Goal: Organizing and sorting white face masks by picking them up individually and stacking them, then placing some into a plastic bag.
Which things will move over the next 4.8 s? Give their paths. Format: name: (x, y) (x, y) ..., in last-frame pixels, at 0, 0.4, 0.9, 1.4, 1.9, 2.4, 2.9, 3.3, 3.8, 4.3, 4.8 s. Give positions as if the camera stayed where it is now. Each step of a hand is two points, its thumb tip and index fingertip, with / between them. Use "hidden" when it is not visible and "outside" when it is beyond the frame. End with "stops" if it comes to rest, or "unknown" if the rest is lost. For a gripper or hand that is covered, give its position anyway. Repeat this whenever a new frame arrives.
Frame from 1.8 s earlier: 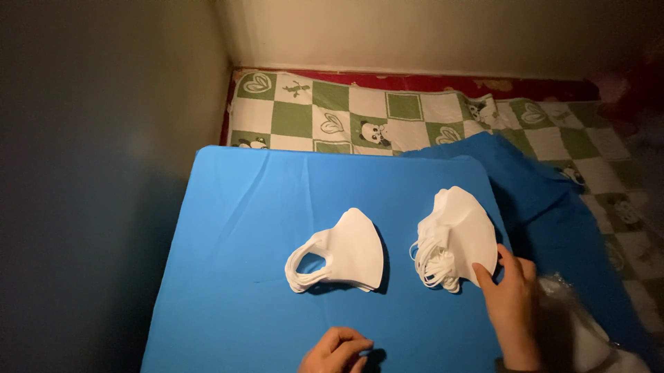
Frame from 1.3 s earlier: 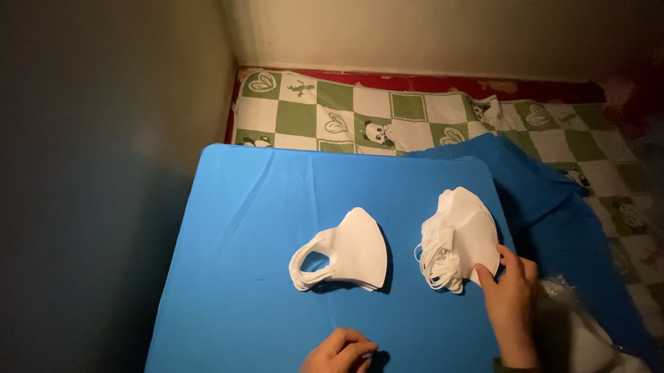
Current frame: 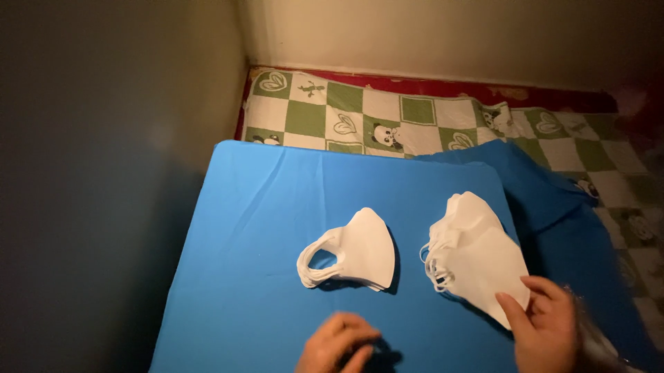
white face mask: (486, 271) (418, 283) (363, 248) (358, 247) (361, 247) (361, 247) (361, 247) (361, 247) (361, 247) (361, 247) hidden
white face mask: hidden (475, 241) (475, 241) (475, 241) (475, 241) (475, 241) (475, 241) (473, 249) (483, 263) (422, 280) (364, 246)
left hand: (370, 345)/(378, 332) (367, 297)/(369, 271) (323, 243)/(324, 231) (312, 250)/(318, 237) (319, 259)/(308, 230) (360, 345)/(367, 332) (361, 346)/(368, 332) (363, 350)/(369, 333) (365, 350)/(371, 334) (367, 301)/(358, 247) (318, 241)/(323, 230)
right hand: (497, 299)/(525, 281) (447, 293)/(454, 276) (397, 265)/(396, 241) (388, 266)/(384, 246) (397, 271)/(398, 245) (500, 275)/(520, 258) (482, 274)/(507, 253) (484, 274)/(497, 263) (502, 288)/(507, 273) (456, 301)/(460, 280) (394, 265)/(396, 239)

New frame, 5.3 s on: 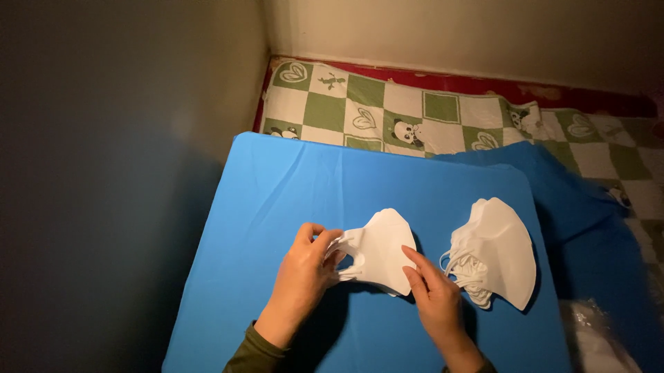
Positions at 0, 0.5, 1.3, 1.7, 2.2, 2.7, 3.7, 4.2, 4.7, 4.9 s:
white face mask: (501, 252) (501, 252) (501, 252) (501, 252) (513, 267) (473, 300) (380, 252) (378, 255) (384, 252) (384, 252)
left hand: (337, 252)/(339, 235) (330, 250)/(335, 242) (386, 359)/(392, 340) (387, 364)/(390, 340) (387, 366)/(390, 342) (386, 315)/(369, 260) (332, 254)/(334, 235) (329, 254)/(331, 236) (362, 337)/(366, 317) (388, 371)/(394, 355)
right hand: (407, 271)/(406, 249) (405, 273)/(398, 253) (511, 285)/(542, 267) (506, 286)/(539, 267) (533, 291)/(542, 284) (497, 314)/(516, 288) (408, 272)/(405, 249) (407, 275)/(399, 254) (520, 284)/(540, 265) (512, 282)/(545, 267)

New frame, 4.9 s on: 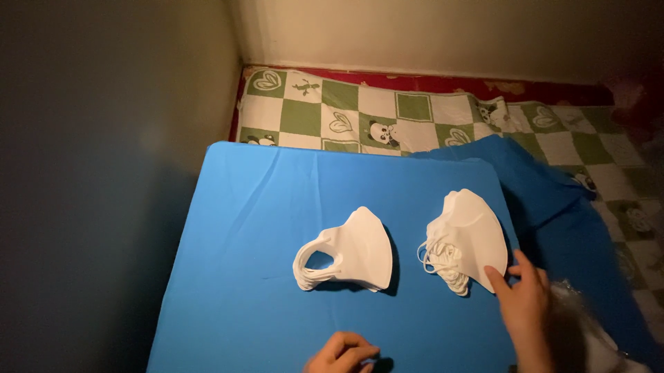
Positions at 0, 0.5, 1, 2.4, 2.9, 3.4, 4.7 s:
white face mask: (475, 238) (486, 256) (428, 293) (363, 248) hidden hidden hidden
stack of white face masks: (354, 252) (354, 252) (354, 252) (360, 251) (360, 260) (348, 322) (350, 325)
left hand: (375, 365)/(380, 349) (369, 363)/(377, 349) (372, 313)/(341, 233) (363, 249)/(334, 226) (358, 260)/(343, 240) (328, 316)/(340, 287) (339, 321)/(354, 291)
right hand: (488, 268)/(517, 251) (511, 281)/(521, 263) (468, 311)/(483, 270) (378, 271)/(395, 237) (377, 282)/(402, 238) (369, 342)/(383, 288) (373, 348)/(382, 285)

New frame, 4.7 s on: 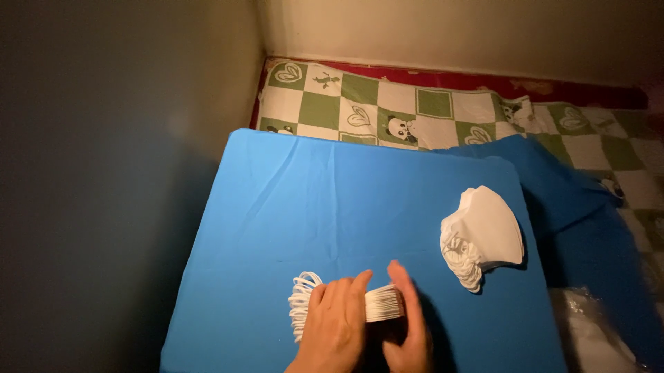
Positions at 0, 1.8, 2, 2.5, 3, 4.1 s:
stack of white face masks: (363, 306) (373, 280) stops
clear plastic bag: hidden hidden hidden hidden (502, 296) (324, 172)
left hand: (353, 301)/(368, 273) (300, 280)/(303, 261) (303, 282)/(304, 266) (300, 288)/(303, 274) (324, 313)/(317, 259) (252, 213)/(273, 212)

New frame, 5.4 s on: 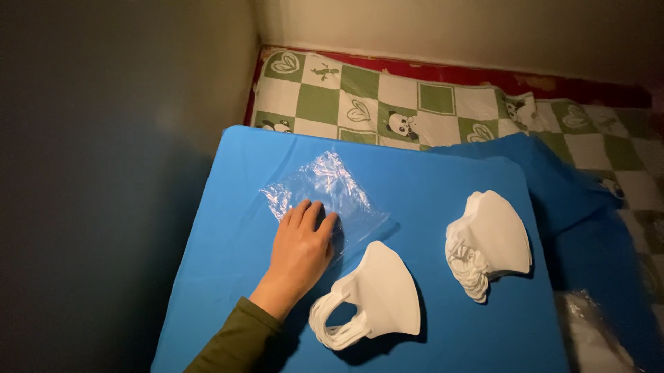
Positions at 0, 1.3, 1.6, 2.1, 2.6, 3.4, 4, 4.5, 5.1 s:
stack of white face masks: (376, 297) (343, 298) (351, 291) (353, 282) (353, 271) (351, 265) (346, 253) (349, 245) (351, 231)
clear plastic bag: (328, 203) (333, 208) (330, 206) (331, 199) (335, 204) (341, 208) (338, 206) (338, 203) (345, 202)
left hand: (323, 237)/(332, 214) (341, 244)/(340, 228) (335, 236)/(339, 226) (333, 231)/(342, 220) (339, 242)/(344, 224) (334, 250)/(318, 221) (322, 245)/(318, 226) (316, 251)/(317, 228) (327, 253)/(326, 235)

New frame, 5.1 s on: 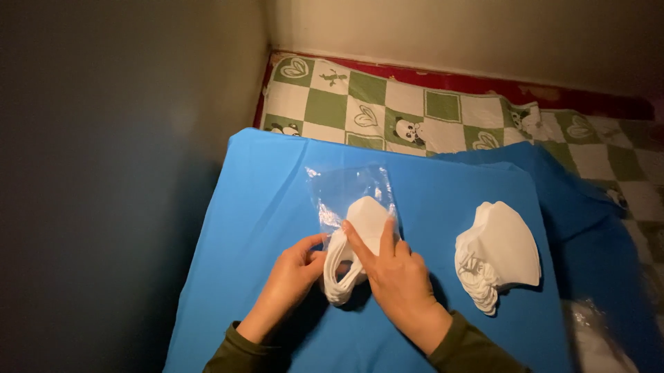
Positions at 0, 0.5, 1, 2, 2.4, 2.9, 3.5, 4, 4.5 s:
stack of white face masks: (360, 237) (359, 230) (350, 219) (345, 201) stops
clear plastic bag: (354, 207) (349, 205) (339, 205) stops
left hand: (336, 258)/(334, 239) (335, 261)/(340, 239) (334, 271)/(338, 245) (329, 246)/(324, 208) (336, 257)/(336, 254) (344, 274)/(319, 259) (330, 245)/(316, 208) (354, 243)/(340, 209) (352, 270)/(322, 220)
right hand: (378, 252)/(343, 224) (377, 250)/(341, 219) (355, 241)/(329, 209) (381, 245)/(353, 219) (381, 244)/(354, 218) (367, 243)/(350, 227) (364, 243)/(347, 228) (365, 245)/(350, 229) (370, 248)/(349, 230)

